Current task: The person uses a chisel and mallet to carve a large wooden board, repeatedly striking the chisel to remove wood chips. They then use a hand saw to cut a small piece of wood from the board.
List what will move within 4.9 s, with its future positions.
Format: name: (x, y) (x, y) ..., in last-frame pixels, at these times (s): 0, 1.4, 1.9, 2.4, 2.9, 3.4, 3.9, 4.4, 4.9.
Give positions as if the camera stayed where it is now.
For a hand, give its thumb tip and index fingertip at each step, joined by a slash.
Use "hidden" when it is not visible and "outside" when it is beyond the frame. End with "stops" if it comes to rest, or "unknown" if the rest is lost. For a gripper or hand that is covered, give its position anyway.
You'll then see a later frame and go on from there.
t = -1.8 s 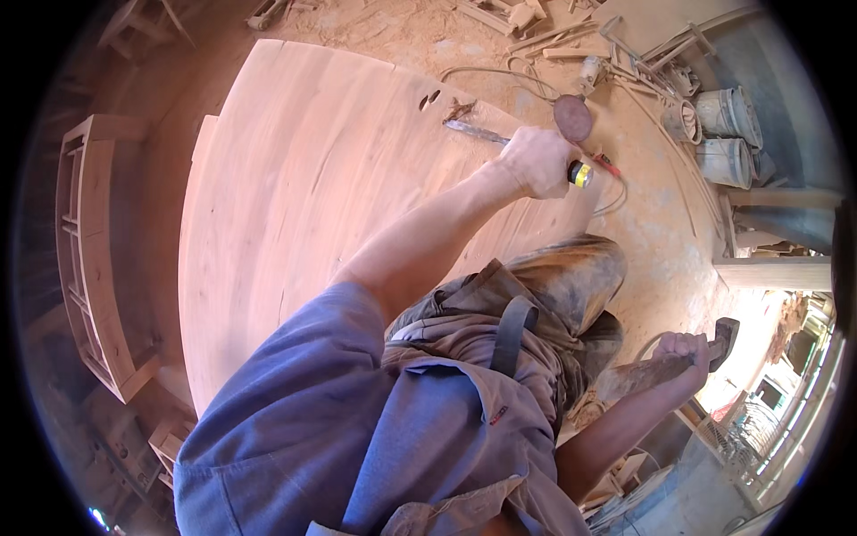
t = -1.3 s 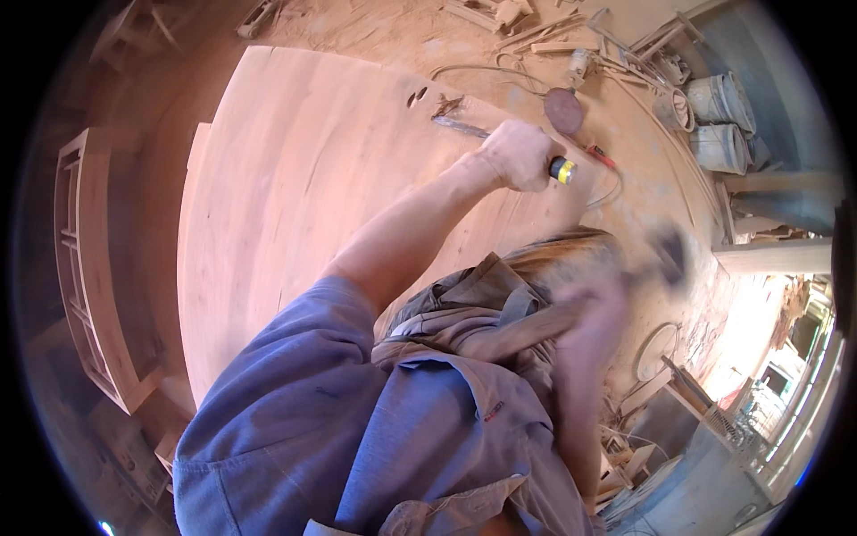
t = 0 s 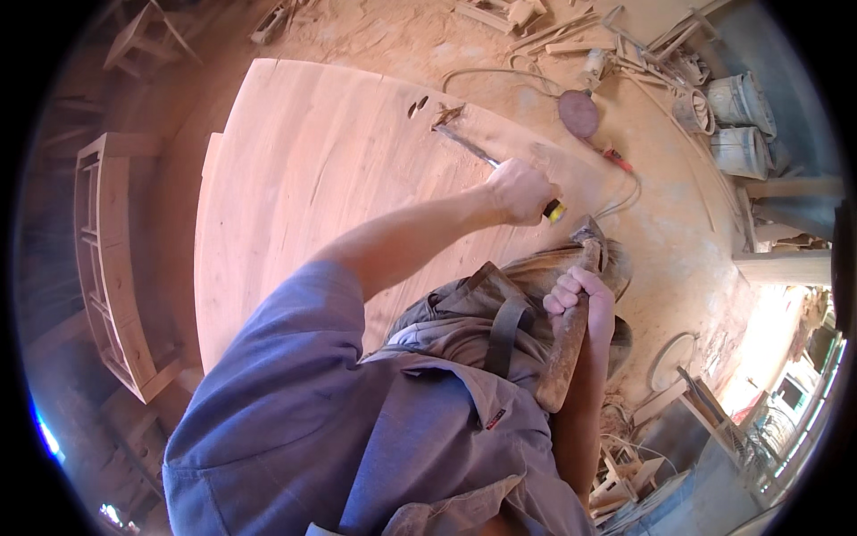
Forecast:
chisel with yellow and black handle: (495, 165) (490, 132) (497, 146) (499, 140) (499, 151) (504, 142) (503, 139) (478, 127) (488, 146)
hatchet with wooden handle: (576, 306) (576, 282) (594, 302) (576, 275) (606, 312) (642, 314) (581, 287) (571, 304) (586, 296)
left hand: (538, 208)/(538, 200) (544, 162)/(545, 154) (544, 192)/(543, 184) (550, 178)/(549, 168) (547, 209)/(544, 193) (556, 184)/(553, 173) (554, 176)/(550, 168) (530, 172)/(523, 158) (529, 199)/(526, 187)
right hand: (577, 269)/(582, 280) (572, 250)/(574, 261) (601, 268)/(607, 287) (567, 251)/(567, 259) (615, 269)/(618, 284) (664, 280)/(661, 294) (572, 255)/(570, 256) (565, 269)/(568, 278) (585, 260)/(591, 276)

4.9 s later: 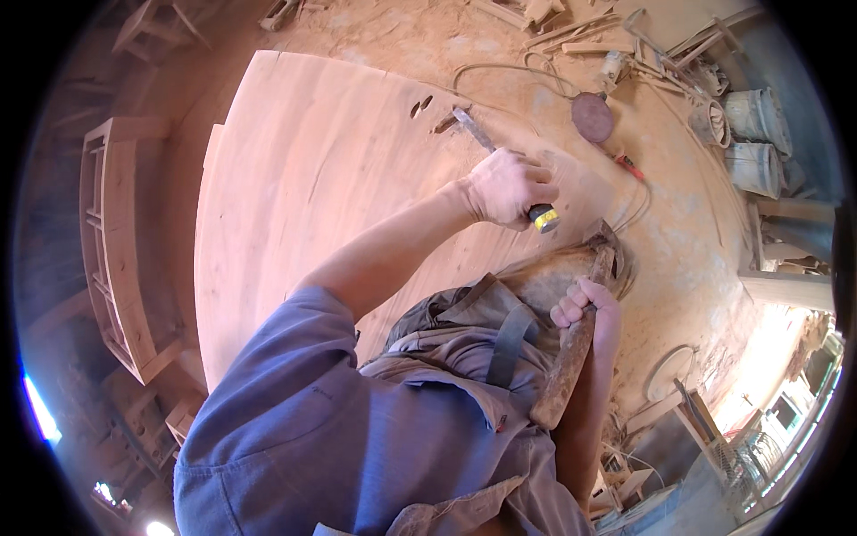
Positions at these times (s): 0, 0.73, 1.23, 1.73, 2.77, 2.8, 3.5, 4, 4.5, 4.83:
chisel with yellow and black handle: (494, 153) (493, 168) (491, 151) (511, 124) (438, 54) (431, 53) (421, 73) (421, 79) (435, 44) (478, 41)
hatchet with wooden handle: (584, 316) (602, 307) (610, 320) (659, 332) (637, 254) (650, 257) (624, 254) (610, 252) (654, 243) (746, 292)
left hand: (533, 211)/(531, 199) (522, 232)/(521, 220) (528, 210)/(524, 201) (554, 138)/(539, 135) (438, 1)/(418, 10) (429, 1)/(411, 13) (435, 22)/(417, 35) (432, 29)/(417, 41) (477, 39)/(463, 44) (503, 57)/(485, 59)
right hand: (586, 278)/(591, 296) (606, 272)/(607, 285) (612, 288)/(616, 289) (688, 298)/(689, 293) (589, 270)/(598, 269) (596, 269)/(605, 269) (586, 264)/(597, 266) (575, 264)/(584, 266) (611, 240)/(620, 246) (795, 253)/(784, 268)

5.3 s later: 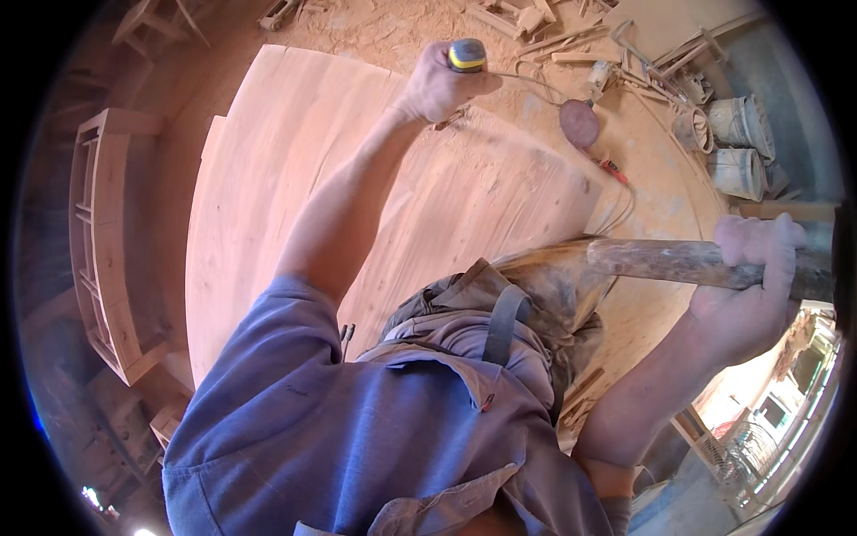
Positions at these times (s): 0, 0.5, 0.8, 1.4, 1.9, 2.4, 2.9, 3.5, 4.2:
chisel with yellow and black handle: (465, 60) (464, 50) (469, 64) (408, 59) (464, 54) (485, 53) (434, 83) (475, 76) (433, 86)
hatchet with wooden handle: (730, 265) (620, 164) (568, 132) (605, 225) (637, 215) (549, 165) (599, 227) (662, 253) (565, 230)
left hand: (495, 80)/(477, 80) (492, 64)/(473, 68) (496, 64)/(485, 66) (405, 16)/(382, 32) (490, 62)/(479, 67) (507, 77)/(502, 74) (454, 50)/(447, 48) (502, 95)/(488, 99) (451, 51)/(441, 44)

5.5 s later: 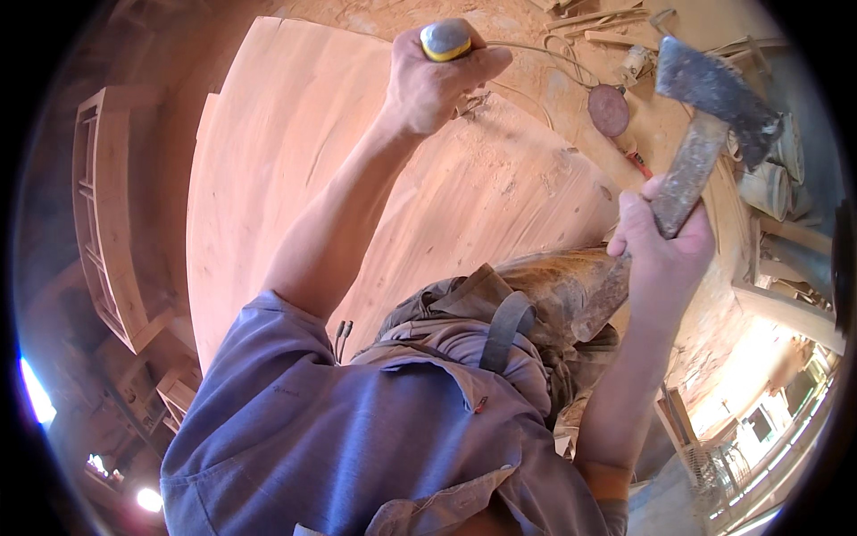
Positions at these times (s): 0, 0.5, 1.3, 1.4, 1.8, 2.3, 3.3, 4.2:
chisel with yellow and black handle: (447, 47) (476, 73) (435, 57) (434, 54) (416, 47) (430, 40) (416, 46) (411, 44)
hatchet with wooden handle: (684, 181) (561, 95) (621, 153) (639, 119) hidden hidden outside (591, 149)
left hand: (496, 55)/(483, 62) (518, 61)/(510, 48) (454, 2)/(438, 17) (442, 0)/(429, 13) outside/(398, 9) outside/(402, 3) (409, 5)/(389, 15) outside/(375, 19)
right hand: (631, 191)/(646, 186) (582, 150)/(600, 122) (586, 181)/(604, 178) (594, 145)/(612, 136) outside outside outside (574, 192)/(597, 150)

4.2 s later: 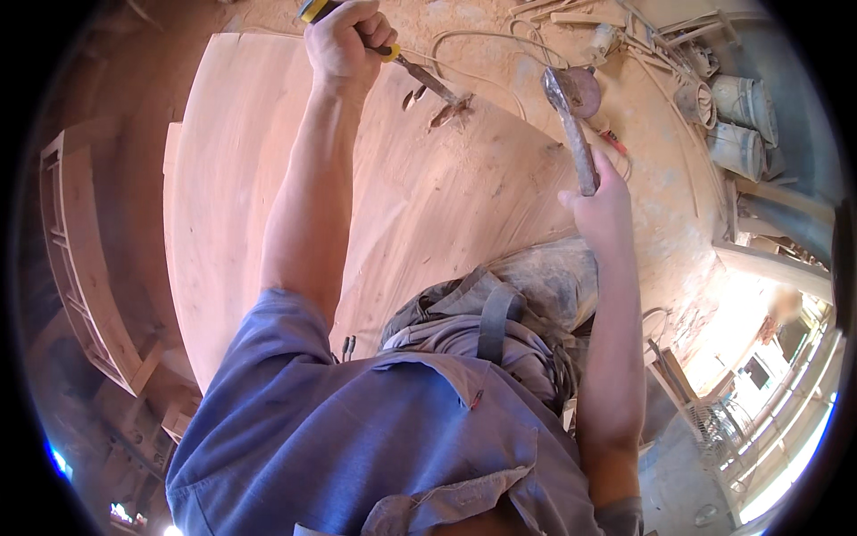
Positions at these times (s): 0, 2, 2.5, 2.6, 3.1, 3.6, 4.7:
chisel with yellow and black handle: (391, 54) (444, 44) (468, 45) (451, 31) (427, 97) (506, 170) (505, 158)
hatchet with wooden handle: (578, 147) hidden outside (590, 19) (602, 88) (645, 233) (616, 360)
left hand: (378, 4)/(349, 29) outside/(450, 1) outside outside (405, 32)/(377, 40) (526, 188)/(546, 175) (547, 199)/(548, 192)

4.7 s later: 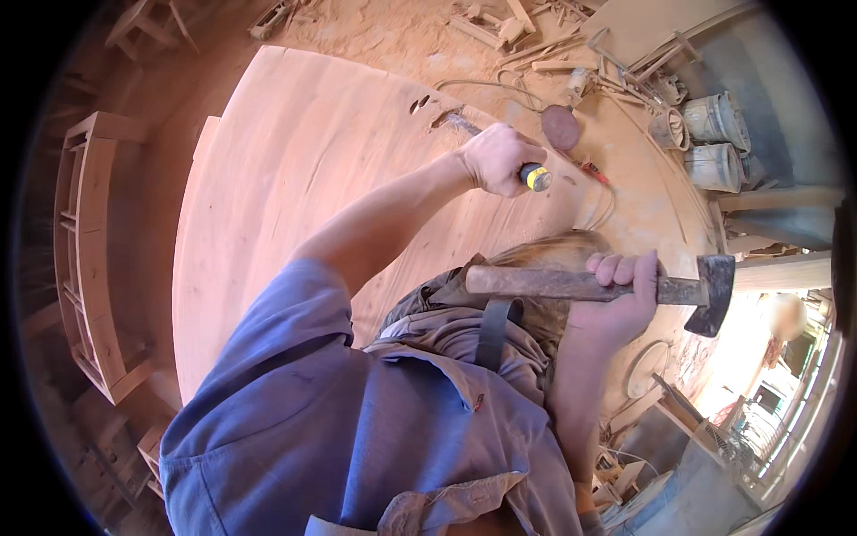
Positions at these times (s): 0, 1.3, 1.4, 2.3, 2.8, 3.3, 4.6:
chisel with yellow and black handle: (490, 145) (491, 68) (476, 48) (459, 63) (482, 60) (429, 75) (492, 134)
hatchet with wooden handle: (616, 287) (577, 151) (581, 176) (579, 206) (650, 191) (571, 184) (709, 235)
left hand: (528, 177)/(528, 168) (508, 84)/(497, 85) (502, 63)/(486, 70) (478, 51)/(471, 56) (504, 72)/(495, 76) (434, 47)/(435, 49) (518, 143)/(509, 139)
right hand: (654, 253)/(647, 267) (557, 157)/(569, 152) (562, 185)/(574, 182) (556, 215)/(565, 213) (632, 149)/(645, 148) (558, 198)/(567, 192) (711, 190)/(713, 195)

